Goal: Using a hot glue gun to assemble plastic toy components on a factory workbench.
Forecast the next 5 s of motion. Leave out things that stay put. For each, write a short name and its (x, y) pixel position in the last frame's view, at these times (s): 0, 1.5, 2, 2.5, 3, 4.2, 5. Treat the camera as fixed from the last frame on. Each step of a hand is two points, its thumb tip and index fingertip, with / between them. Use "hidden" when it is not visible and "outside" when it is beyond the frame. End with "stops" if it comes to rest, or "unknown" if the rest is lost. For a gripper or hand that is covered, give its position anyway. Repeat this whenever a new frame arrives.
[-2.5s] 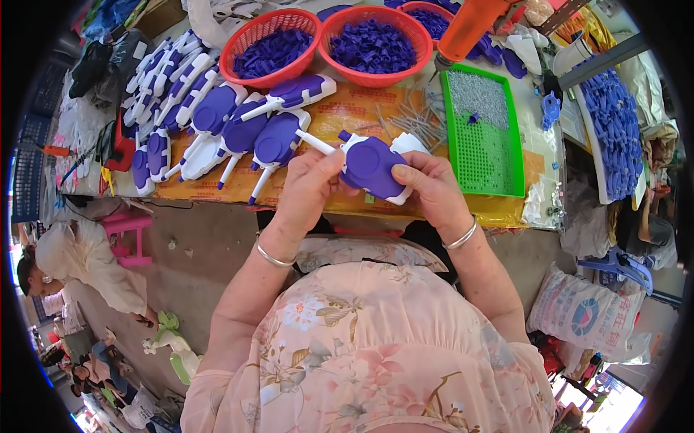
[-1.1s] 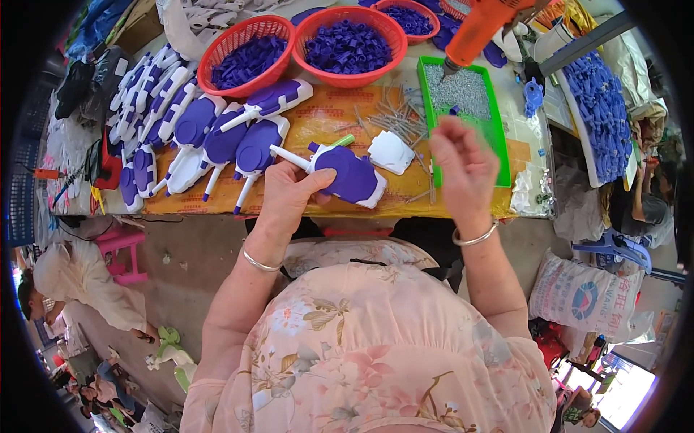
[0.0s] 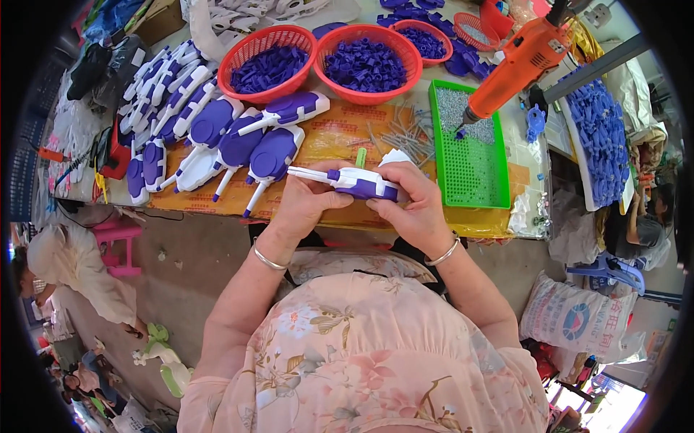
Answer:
purple and white plastic toy: (361, 183) (363, 168) (358, 169) (325, 174) (313, 218) (328, 228) (331, 234)
small purple tip cap: hidden hidden hidden (378, 174) hidden (360, 155) (362, 168)
left hand: (350, 196)/(352, 168) (342, 164)/(345, 150) (338, 110)/(351, 114) (324, 105)/(332, 120) (319, 155)/(324, 170) (350, 169)/(357, 177) (356, 175)/(362, 180)
right hand: (372, 204)/(375, 172) (380, 194)/(386, 159) (369, 185)/(362, 164) (431, 171)/(434, 158) (376, 185)/(376, 178) (359, 141)/(357, 148) (354, 156)/(356, 164)

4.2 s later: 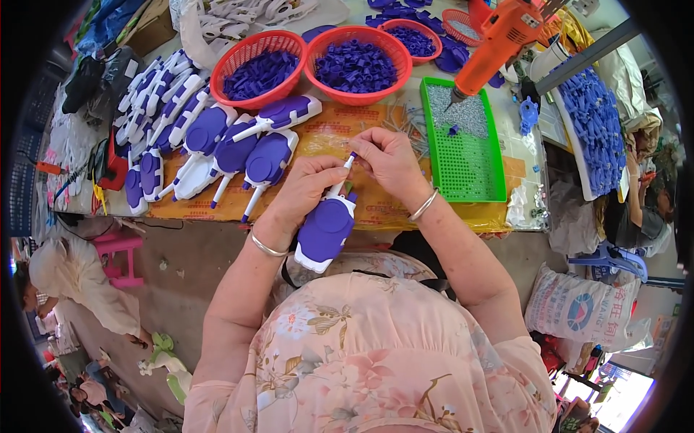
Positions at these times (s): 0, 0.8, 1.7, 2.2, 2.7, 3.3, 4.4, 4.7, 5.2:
purple and white plastic toy: (325, 229) (329, 235) (320, 232) (321, 228) (336, 181) (340, 171) (351, 187) (355, 187) (356, 187)
orange electric screwdriver: (499, 43) (499, 43) (499, 43) (499, 43) (499, 43) (499, 43) (499, 43) (499, 43) (517, 73)
small purple tip cap: (354, 155) (356, 168) (350, 165) hidden hidden (276, 157) (287, 167) hidden hidden
left hand: (345, 170)/(353, 177) (351, 175)/(358, 180) (344, 173)/(349, 176) (342, 165)/(346, 171) (308, 126)/(316, 126) (308, 162)/(319, 157) (327, 203)/(325, 183) (336, 208)/(344, 181) (340, 209)/(342, 185)
right hand: (353, 141)/(351, 148) (348, 157)/(351, 164) (349, 157)/(345, 164) (343, 149)/(341, 166) (349, 200)/(345, 196) (370, 191)/(362, 170) (371, 215)/(379, 175) (471, 134)/(517, 114) (506, 89)/(495, 71)

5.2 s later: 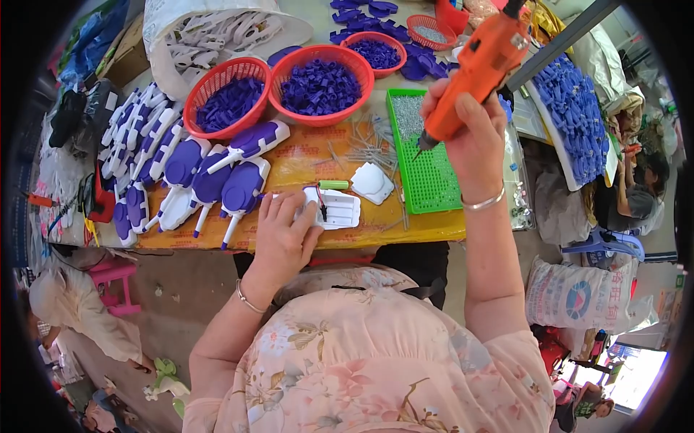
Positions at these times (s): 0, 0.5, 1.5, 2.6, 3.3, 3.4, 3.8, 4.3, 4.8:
purple and white plastic toy: (329, 209) (331, 214) (343, 240) (325, 209) (337, 215) stops
orange electric screwdriver: (477, 76) (449, 154) (412, 141) (464, 137) (455, 164) (453, 164) (478, 164) (470, 166) (460, 166)
left hand: (315, 232)/(314, 208) (368, 192)/(382, 150) (394, 144)/(407, 99) (311, 231)/(316, 201) (330, 237)/(329, 211) (330, 237)/(329, 211) (339, 235)/(345, 216) (360, 237)/(357, 229) (354, 238)/(352, 218)
right hand: (462, 96)/(451, 78) (479, 176)/(413, 161) (423, 184)/(391, 137) (431, 191)/(417, 141) (394, 189)/(413, 182) (394, 189)/(412, 181) (410, 190)/(429, 171) (401, 219)/(415, 157) (379, 220)/(403, 169)

